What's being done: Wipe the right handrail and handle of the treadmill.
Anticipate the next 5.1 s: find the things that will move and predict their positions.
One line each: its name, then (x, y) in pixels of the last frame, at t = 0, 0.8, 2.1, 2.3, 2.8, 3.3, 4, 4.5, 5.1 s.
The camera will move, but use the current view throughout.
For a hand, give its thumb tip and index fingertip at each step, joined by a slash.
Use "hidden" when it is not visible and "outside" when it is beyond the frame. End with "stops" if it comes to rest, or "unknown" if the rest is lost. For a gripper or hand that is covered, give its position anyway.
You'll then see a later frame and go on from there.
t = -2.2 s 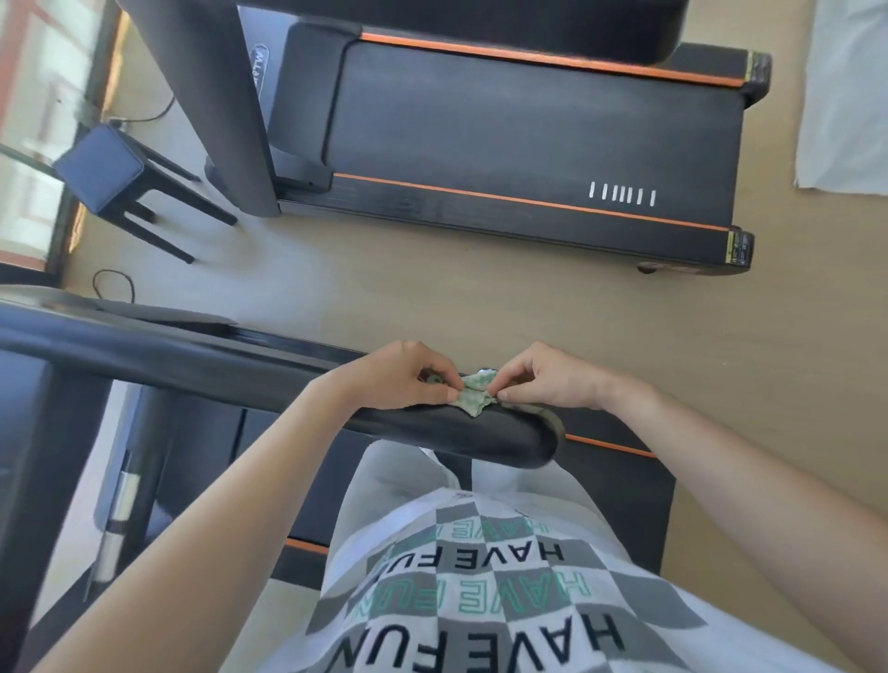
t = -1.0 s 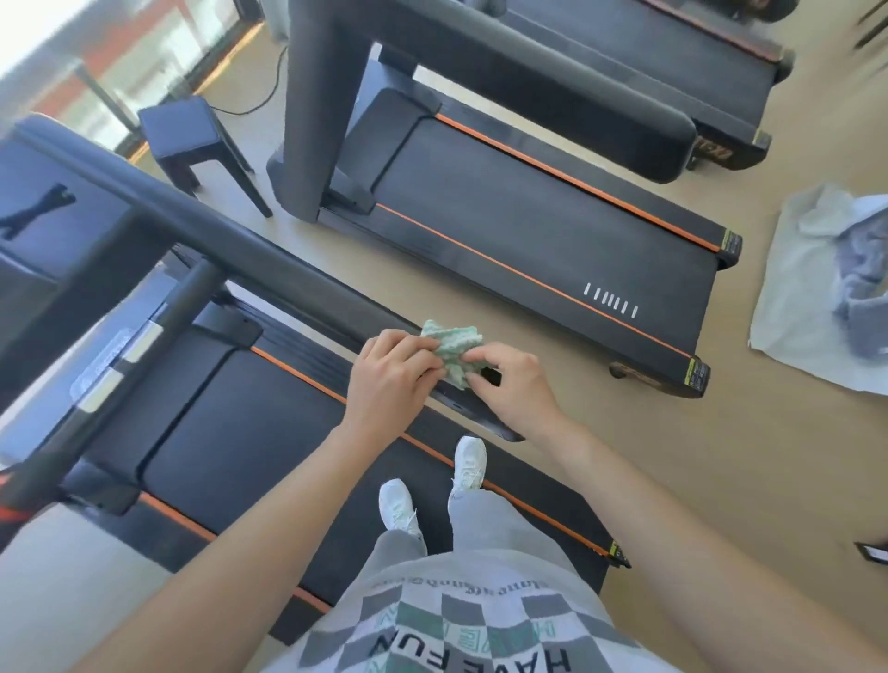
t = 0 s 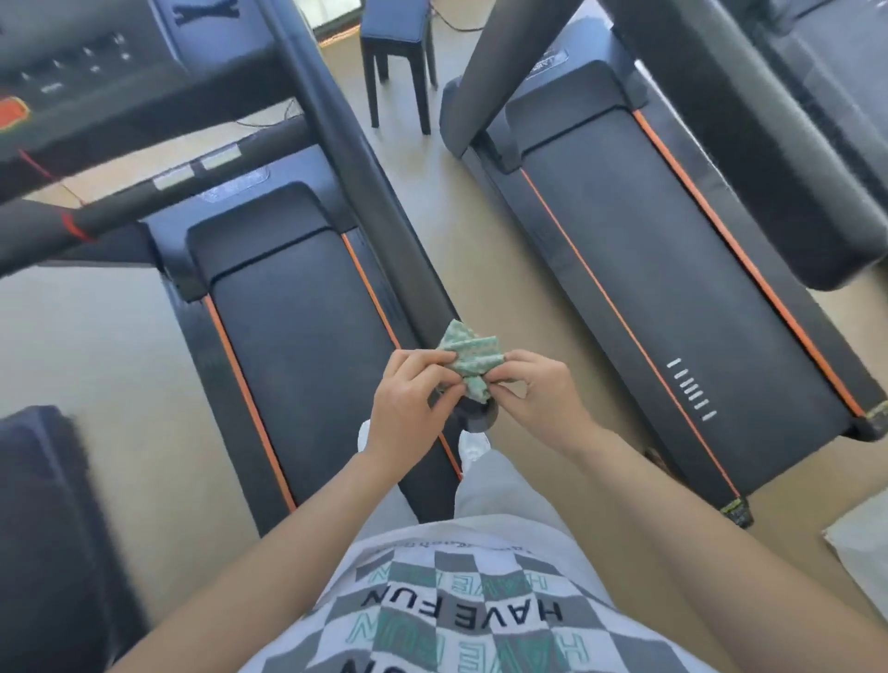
green striped cleaning cloth: (472, 357) (478, 398) (487, 359) (489, 384) (468, 337) (499, 395) (473, 305) (478, 336) (469, 318)
left hand: (458, 383)/(452, 386) (474, 427)/(469, 423) (489, 421)/(458, 416) (482, 421)/(455, 418) (484, 421)/(453, 417) (489, 420)/(463, 413) (471, 353)/(442, 338) (493, 347)/(451, 335) (475, 348)/(445, 341)
right hand: (493, 387)/(489, 381) (500, 413)/(499, 397) (500, 347)/(491, 344) (499, 390)/(481, 385) (470, 340)/(463, 342) (502, 394)/(495, 405) (485, 304)/(465, 279) (491, 352)/(478, 348) (466, 323)/(465, 322)

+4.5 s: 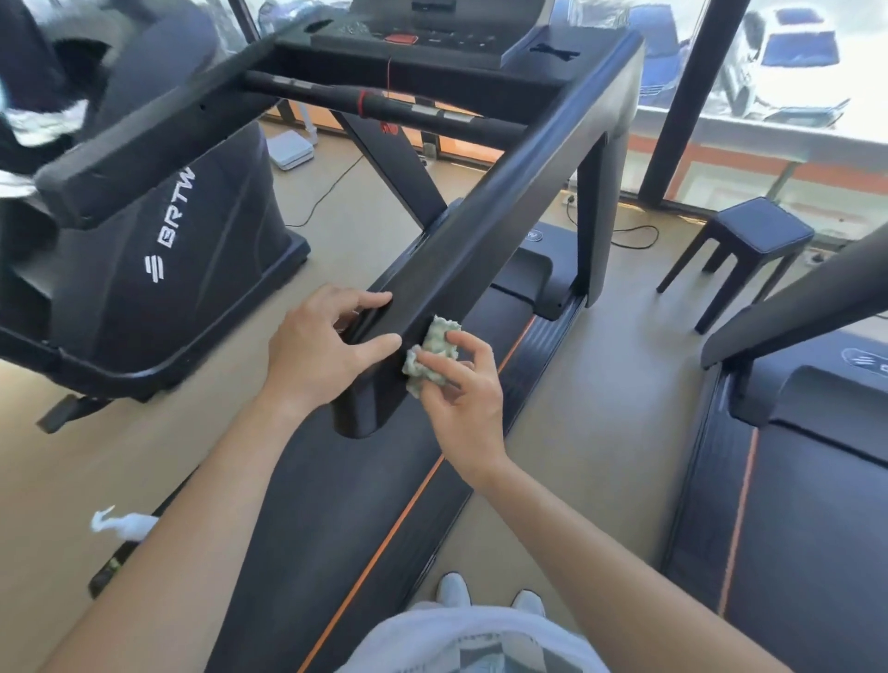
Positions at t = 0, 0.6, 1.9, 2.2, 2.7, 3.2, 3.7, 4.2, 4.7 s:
green striped cleaning cloth: (431, 352) (450, 339) (462, 307) (439, 362) (499, 261) (488, 287) (527, 219) (513, 251) (574, 160)
left hand: (403, 338)/(392, 292) (400, 333)/(387, 296) (403, 329)/(382, 305) (401, 320)/(378, 308) (457, 262)/(467, 209) (475, 252)/(477, 208) (475, 248)/(469, 216) (511, 191)/(505, 171) (562, 140)/(554, 113)
right hand: (428, 384)/(416, 357) (442, 338)/(444, 339) (455, 313)/(457, 298) (429, 371)/(424, 366) (493, 268)/(491, 272) (483, 300)/(477, 290) (527, 220)/(530, 204) (518, 255)/(516, 234) (571, 159)/(566, 158)

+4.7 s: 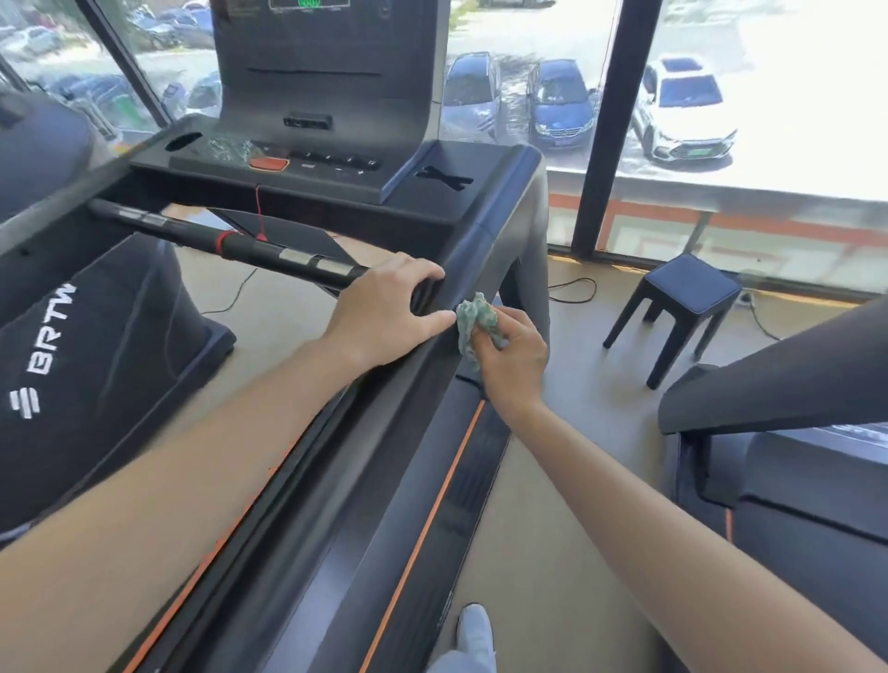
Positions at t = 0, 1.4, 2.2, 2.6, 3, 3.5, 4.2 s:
green striped cleaning cloth: (477, 322) (499, 312) (433, 440) (421, 477) (428, 443) (434, 440) outside
left hand: (455, 315)/(442, 277) (460, 313)/(450, 256) (377, 458)/(339, 408) (366, 503)/(357, 471) (424, 541)/(415, 528) (424, 474)/(427, 470) outside
right hand: (474, 322)/(469, 319) (495, 316)/(496, 305) (431, 444)/(441, 445) (409, 493)/(420, 490) (425, 446)/(436, 447) (442, 427)/(437, 428) outside

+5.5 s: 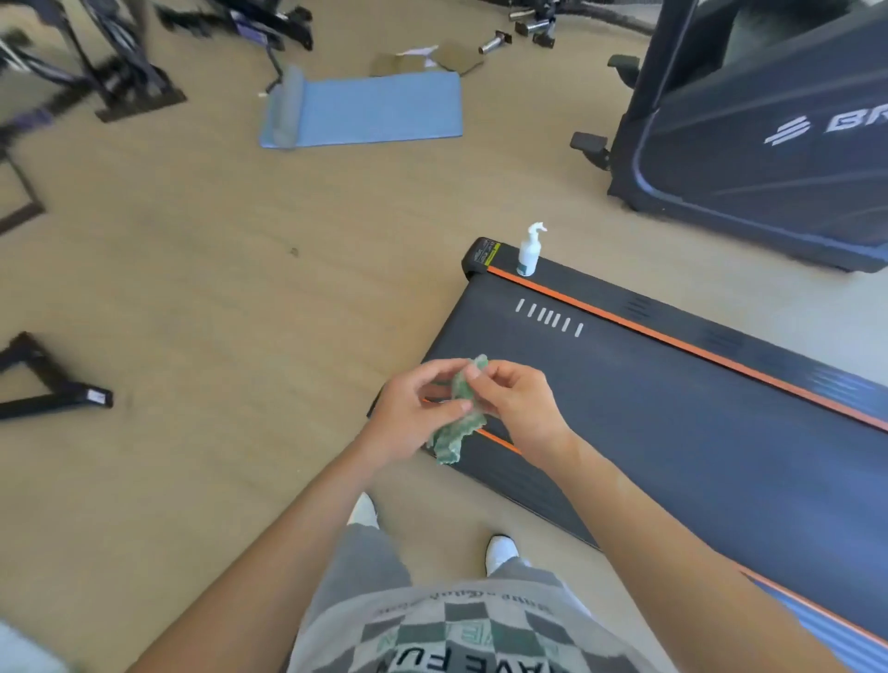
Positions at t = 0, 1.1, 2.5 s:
green striped cleaning cloth: (459, 416) (288, 196) (518, 202)
left hand: (463, 405)/(470, 368) (308, 172)/(304, 169) (528, 188)/(528, 188)
right hand: (463, 372)/(463, 386) (290, 190)/(298, 194) (527, 216)/(529, 211)

